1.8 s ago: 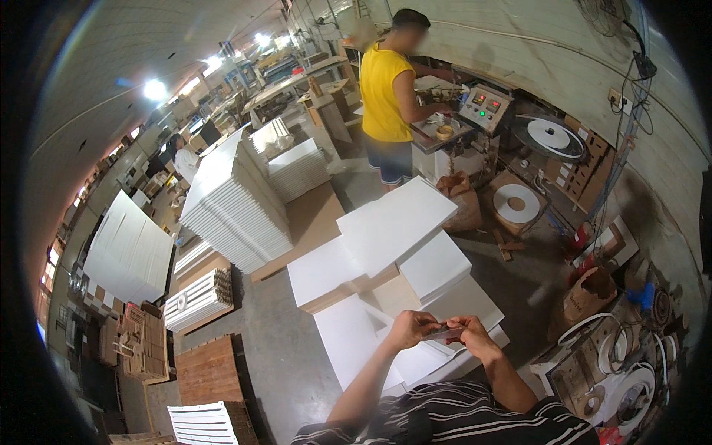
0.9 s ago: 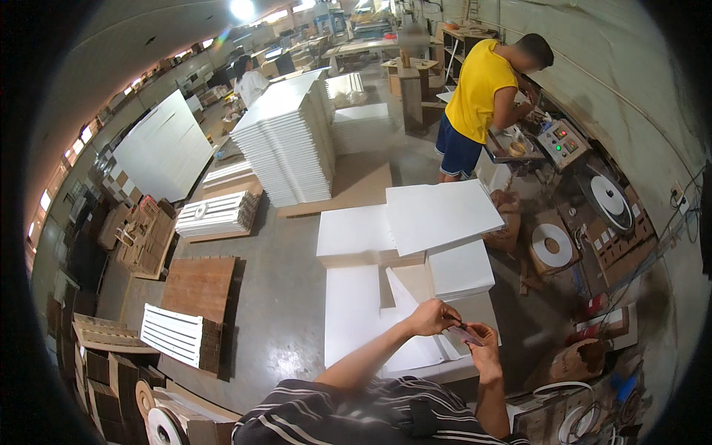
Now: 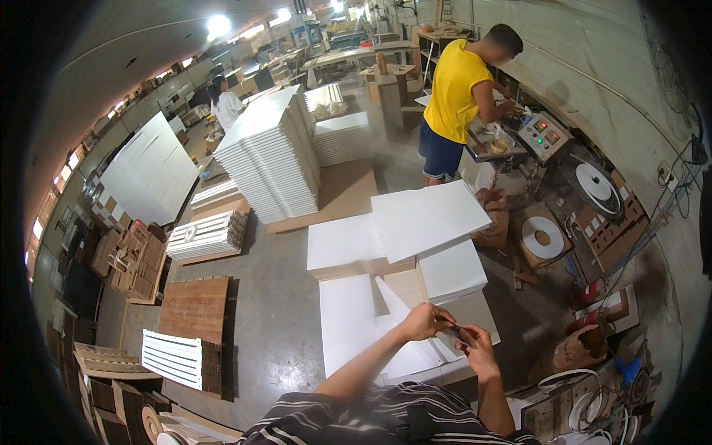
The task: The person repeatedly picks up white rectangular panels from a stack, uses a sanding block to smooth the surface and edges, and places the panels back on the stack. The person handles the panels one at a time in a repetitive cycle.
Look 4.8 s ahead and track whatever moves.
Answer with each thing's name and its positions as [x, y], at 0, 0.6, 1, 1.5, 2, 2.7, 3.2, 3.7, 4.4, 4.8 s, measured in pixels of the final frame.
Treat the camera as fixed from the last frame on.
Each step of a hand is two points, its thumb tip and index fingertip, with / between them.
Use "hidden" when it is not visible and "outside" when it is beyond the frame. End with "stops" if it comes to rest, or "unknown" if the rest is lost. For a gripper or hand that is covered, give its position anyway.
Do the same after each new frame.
small dark sanding block: [457, 335] [456, 336] [458, 337] [456, 329] [455, 332] [465, 370] [461, 369] [474, 317] [446, 268] [477, 258]
white notched rectangular panel: [403, 313] [403, 313] [403, 313] [403, 313] [403, 313] [403, 313] [424, 347] [413, 296] [422, 262] [433, 265]
left hand: [449, 326]/[452, 322] [452, 328]/[452, 323] [451, 329]/[449, 323] [454, 332]/[447, 327] [447, 336]/[449, 317] [407, 330]/[410, 331] [350, 337]/[354, 334] [292, 336]/[304, 318] [283, 321]/[300, 301] [292, 327]/[310, 306]
right hand: [461, 331]/[458, 330] [465, 329]/[462, 328] [466, 327]/[463, 327] [465, 330]/[462, 326] [471, 329]/[466, 331] [470, 377]/[466, 376] [468, 375]/[463, 375] [480, 332]/[482, 320] [467, 280]/[464, 264] [474, 291]/[473, 273]

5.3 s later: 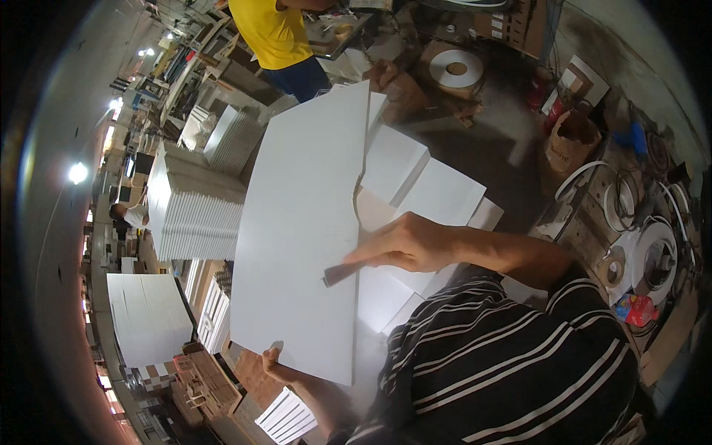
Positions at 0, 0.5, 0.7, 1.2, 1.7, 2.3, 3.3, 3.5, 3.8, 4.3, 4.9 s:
small dark sanding block: [342, 271] [350, 202] [345, 231] [390, 148] [387, 175] [387, 205] [408, 248] [429, 238] [431, 251] [469, 228] [447, 245]
white notched rectangular panel: [300, 226] [302, 225] [305, 227] [318, 231] [323, 236] [322, 240] [329, 252] [325, 267] [353, 267] [395, 260] [390, 281]
left hand: [275, 353]/[272, 327] [278, 351]/[276, 324] [279, 352]/[276, 325] [287, 357]/[284, 332] [291, 359]/[291, 330] [290, 360]/[292, 333] [286, 354]/[284, 333] [276, 329]/[271, 315] [306, 278]/[303, 265] [367, 287]/[373, 283] [354, 296]/[328, 298]
right hand: [369, 230]/[348, 221] [376, 224]/[354, 211] [378, 234]/[359, 219] [403, 182]/[391, 167] [414, 187]/[404, 172] [416, 201]/[405, 185] [434, 261]/[420, 247] [447, 245]/[436, 232] [445, 259]/[437, 249] [480, 235]/[472, 228] [456, 248]/[449, 244]

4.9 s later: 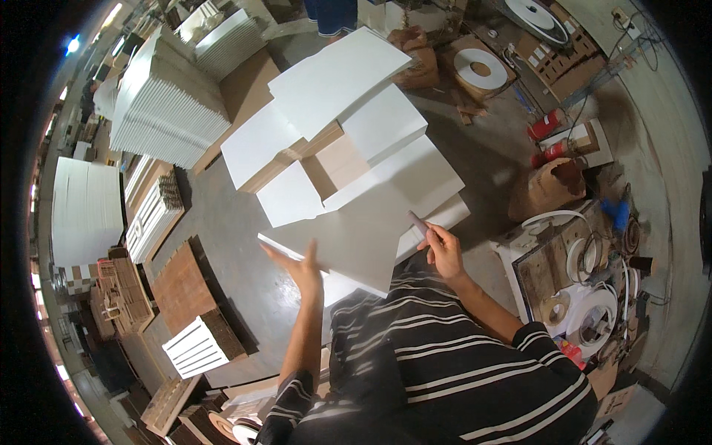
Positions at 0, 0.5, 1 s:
small dark sanding block: [421, 225] [407, 234] [444, 151]
white notched rectangular panel: [345, 239] [337, 248] [300, 237]
left hand: [309, 243]/[278, 237] [299, 268]/[296, 261] [200, 310]/[202, 296]
right hand: [429, 230]/[422, 224] [419, 235]/[413, 244] [449, 162]/[447, 164]

